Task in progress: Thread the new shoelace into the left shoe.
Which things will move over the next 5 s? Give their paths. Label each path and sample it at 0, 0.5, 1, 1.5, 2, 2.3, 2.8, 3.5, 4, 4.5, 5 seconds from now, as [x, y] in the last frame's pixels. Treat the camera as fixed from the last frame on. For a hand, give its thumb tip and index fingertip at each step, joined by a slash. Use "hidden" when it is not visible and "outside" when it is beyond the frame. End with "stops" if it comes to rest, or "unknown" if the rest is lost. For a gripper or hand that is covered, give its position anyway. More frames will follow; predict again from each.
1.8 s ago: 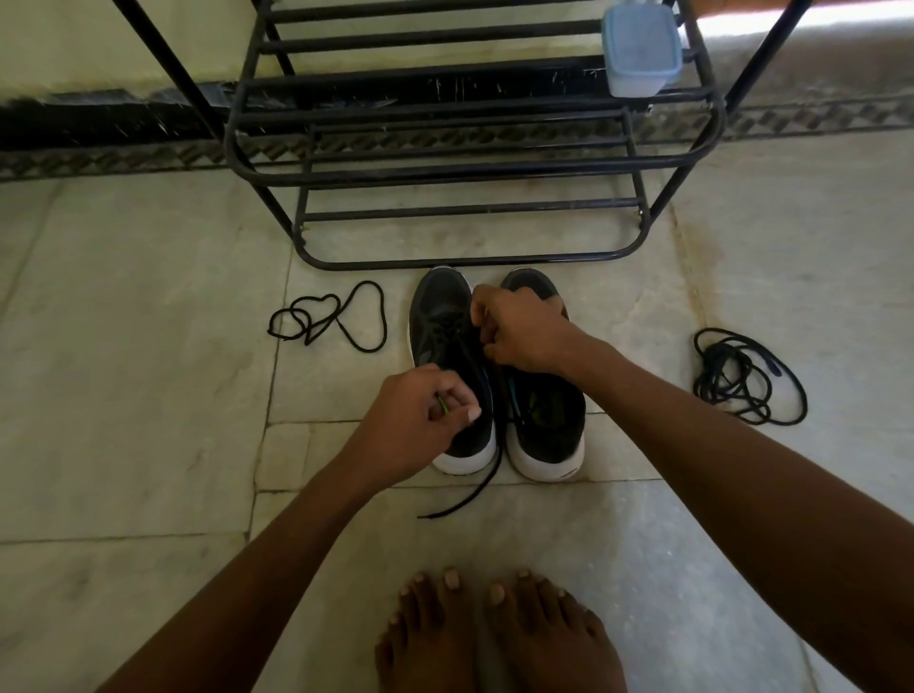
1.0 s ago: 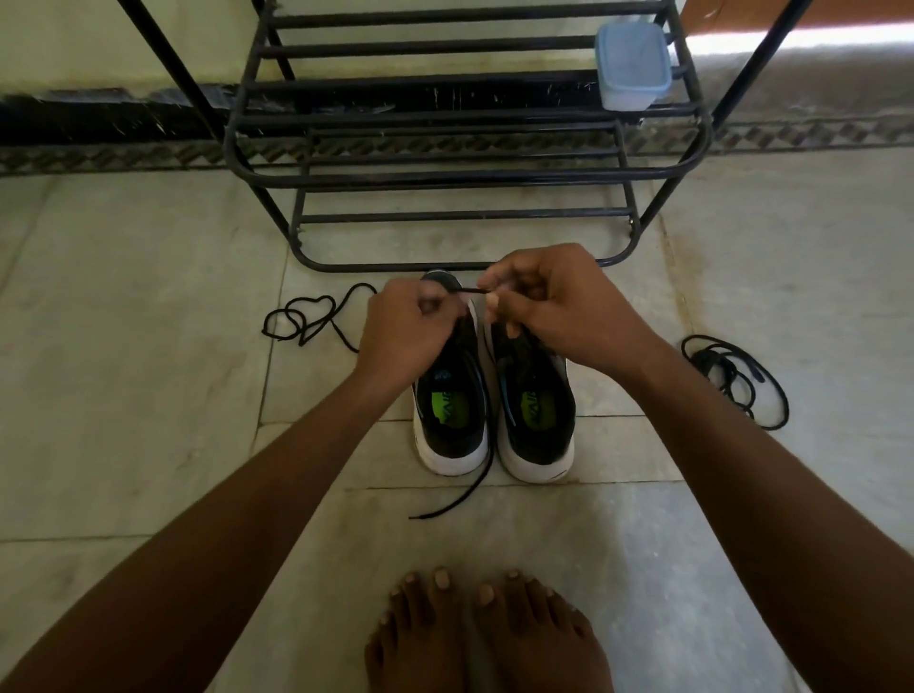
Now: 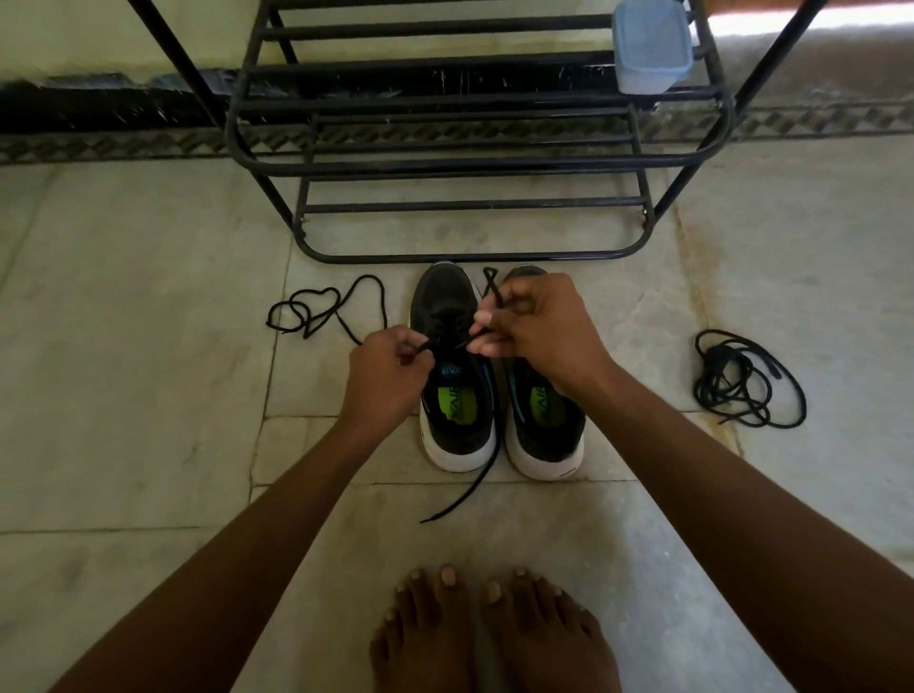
black shoelace: [466, 340] [460, 319] [443, 341] [437, 340] [432, 337] [420, 340] [425, 333] [428, 325] [419, 321] [423, 357] [434, 360]
left hand: [427, 353]/[432, 346] [417, 359]/[423, 347] [417, 359]/[422, 344] [415, 349]/[429, 341] [383, 314]/[384, 308] [395, 340]/[392, 339] [401, 315]/[413, 321] [407, 305]/[415, 311] [373, 373]/[376, 377] [373, 379]/[372, 381] [375, 420]/[353, 404]
right hand: [487, 314]/[481, 316] [454, 333]/[457, 320] [452, 329]/[455, 318] [450, 329]/[449, 323] [455, 360]/[466, 323] [453, 367]/[469, 336] [470, 353]/[472, 341] [444, 325]/[437, 295] [472, 319]/[446, 304] [487, 340]/[476, 321] [481, 350]/[469, 328]

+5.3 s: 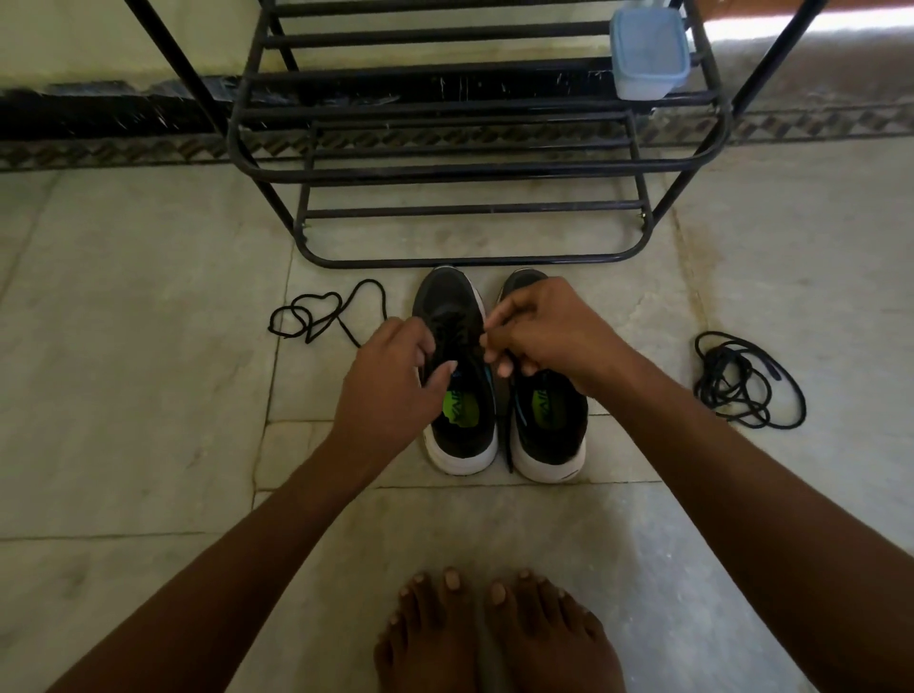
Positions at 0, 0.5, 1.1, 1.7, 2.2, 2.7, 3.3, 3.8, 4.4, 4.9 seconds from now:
black shoelace: [464, 343] [492, 346] [482, 327] [464, 339] [461, 335] [463, 330] [463, 332] [461, 332] [455, 333] [453, 335]
left hand: [451, 363]/[430, 354] [435, 353]/[429, 367] [437, 289]/[446, 279] [433, 358]/[432, 358] [423, 373]/[420, 361] [422, 371]/[419, 359] [421, 367]/[422, 359] [411, 360]/[419, 360] [421, 369]/[422, 354] [423, 366]/[421, 354]
right hand: [488, 339]/[490, 335] [531, 352]/[537, 364] [518, 358]/[532, 375] [489, 339]/[488, 335] [458, 346]/[470, 344] [454, 344]/[462, 340] [452, 343]/[462, 341] [449, 338]/[460, 339] [442, 345]/[457, 338] [443, 347]/[459, 342]

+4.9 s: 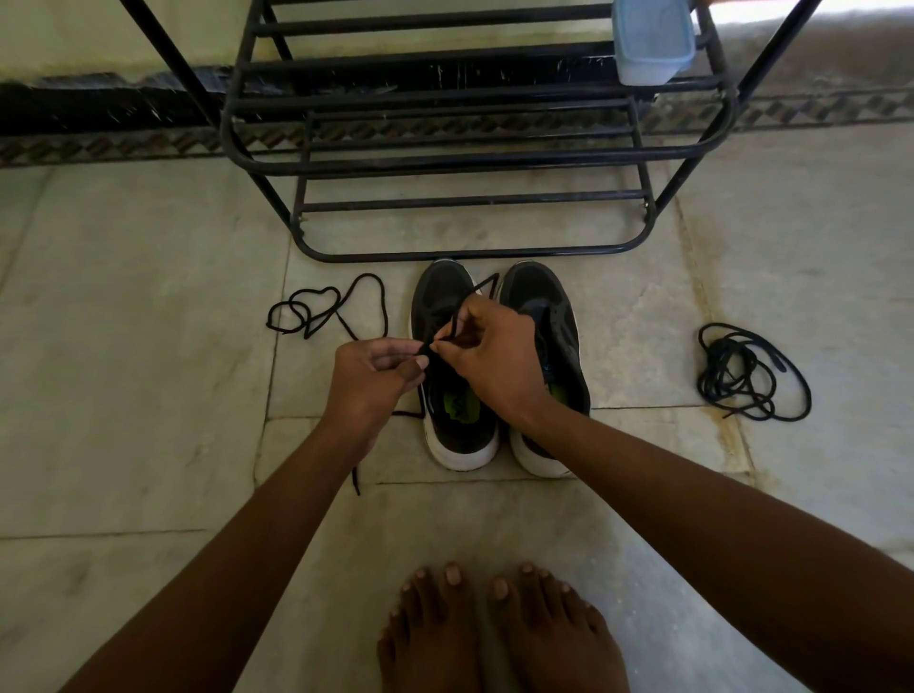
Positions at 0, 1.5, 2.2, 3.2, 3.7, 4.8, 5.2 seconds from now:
black shoelace: [453, 329] [436, 344] [413, 344] [419, 348] [432, 315] [431, 330] [442, 338]
left hand: [422, 361]/[420, 348] [418, 351]/[422, 349] [378, 316]/[373, 320] [401, 352]/[398, 359] [383, 285]/[387, 280] [430, 344]/[424, 338] [448, 347]/[434, 346]
right hand: [443, 341]/[459, 336] [443, 354]/[446, 337] [449, 367]/[475, 355] [453, 365]/[473, 351] [460, 315]/[439, 290] [461, 359]/[466, 350] [481, 348]/[474, 343]

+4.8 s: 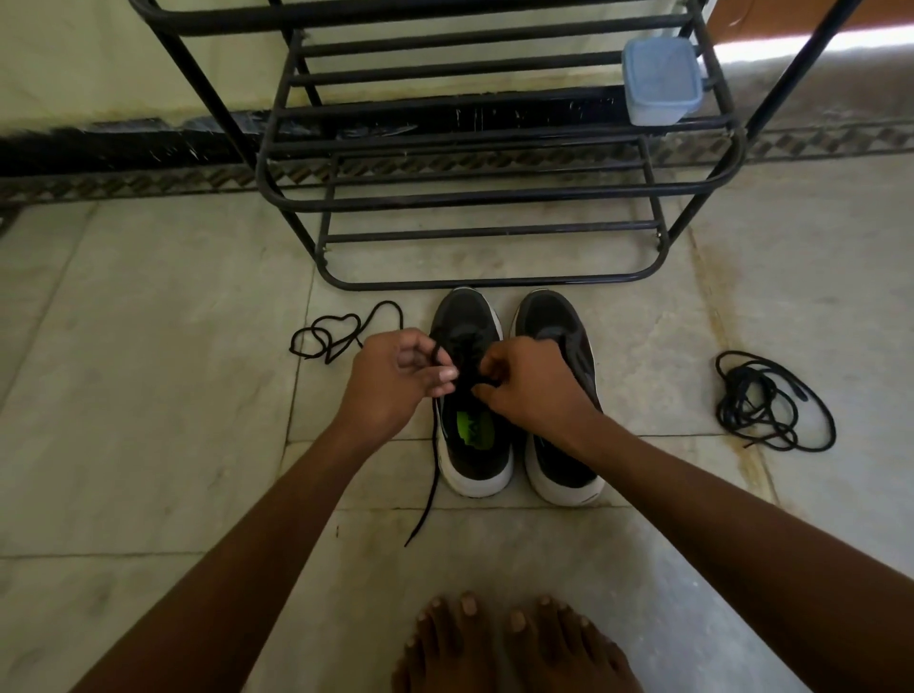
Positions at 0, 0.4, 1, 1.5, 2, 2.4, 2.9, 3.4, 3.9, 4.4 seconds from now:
black shoelace: [450, 357] [460, 366] [472, 365] [478, 368] [479, 363] [477, 358] [477, 358] [487, 368] [493, 368] [482, 369]
left hand: [449, 371]/[443, 365] [466, 374]/[452, 373] [479, 372]/[467, 380] [476, 371]/[468, 379] [479, 373]/[479, 365] [485, 371]/[481, 362] [484, 380]/[468, 362] [469, 377]/[457, 362] [467, 376]/[457, 359] [465, 401]/[443, 378]
right hand: [478, 385]/[483, 377] [498, 375]/[491, 370] [500, 376]/[494, 367] [497, 377]/[492, 367] [499, 374]/[490, 369] [504, 370]/[492, 367] [514, 368]/[506, 371] [521, 324]/[523, 325] [531, 294]/[536, 319] [532, 365]/[524, 364]

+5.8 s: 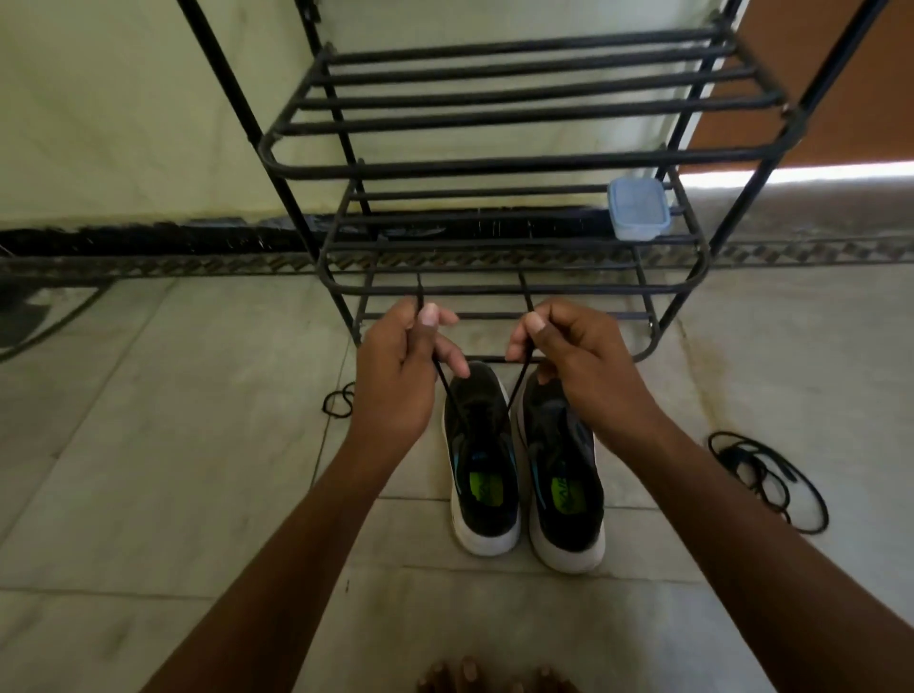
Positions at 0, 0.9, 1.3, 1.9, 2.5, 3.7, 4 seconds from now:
black shoelace: [483, 426] [481, 374] [481, 374] [483, 372] [485, 371] [480, 429] [481, 433]
left hand: [424, 306]/[452, 322] [450, 276]/[459, 266] [461, 275]/[464, 269] [467, 277]/[469, 271] [467, 280]/[470, 276] [448, 452]/[450, 445] [461, 457]/[454, 463]
right hand: [536, 319]/[514, 344] [505, 268]/[505, 256] [498, 269]/[496, 261] [500, 273]/[497, 263] [501, 277]/[496, 266] [512, 446]/[505, 427] [514, 424]/[516, 430]

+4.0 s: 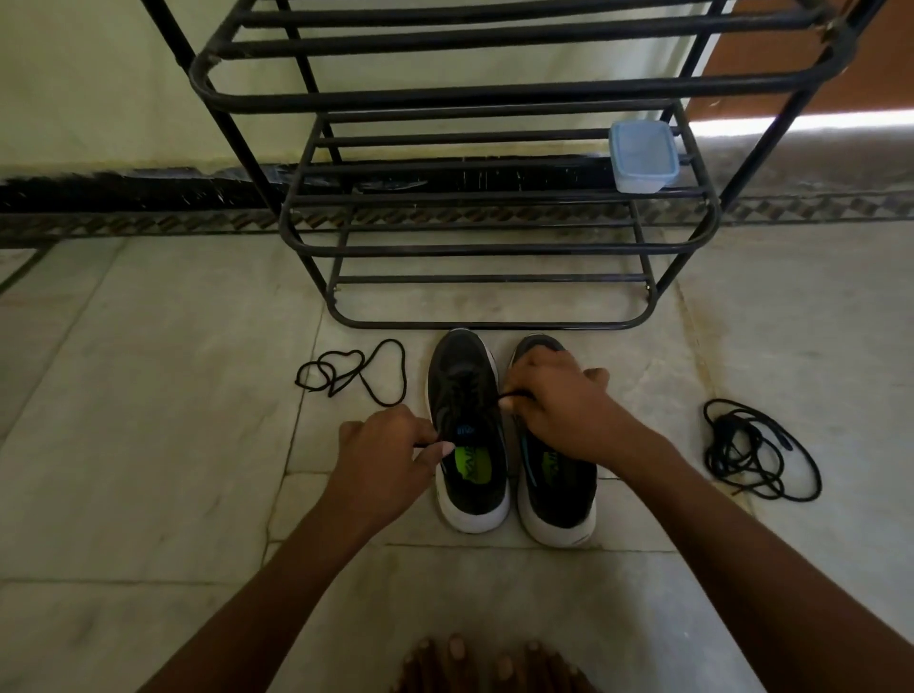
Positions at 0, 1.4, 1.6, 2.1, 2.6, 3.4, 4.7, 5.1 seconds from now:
black shoelace: [467, 410] [425, 391] [437, 412] [492, 388] [476, 390] [466, 405] stops
left hand: [446, 436]/[438, 441] [390, 362]/[392, 371] [406, 351]/[407, 361] [482, 381]/[481, 391] [463, 387]/[453, 379] [408, 410]/[397, 407] [379, 427]/[381, 426] [393, 430]/[393, 431]
right hand: [504, 400]/[506, 406] [423, 439]/[436, 425] [451, 430]/[446, 436] [518, 368]/[500, 368] [502, 382]/[496, 382] [530, 396]/[523, 394] [574, 397]/[574, 395] [564, 396]/[564, 389]

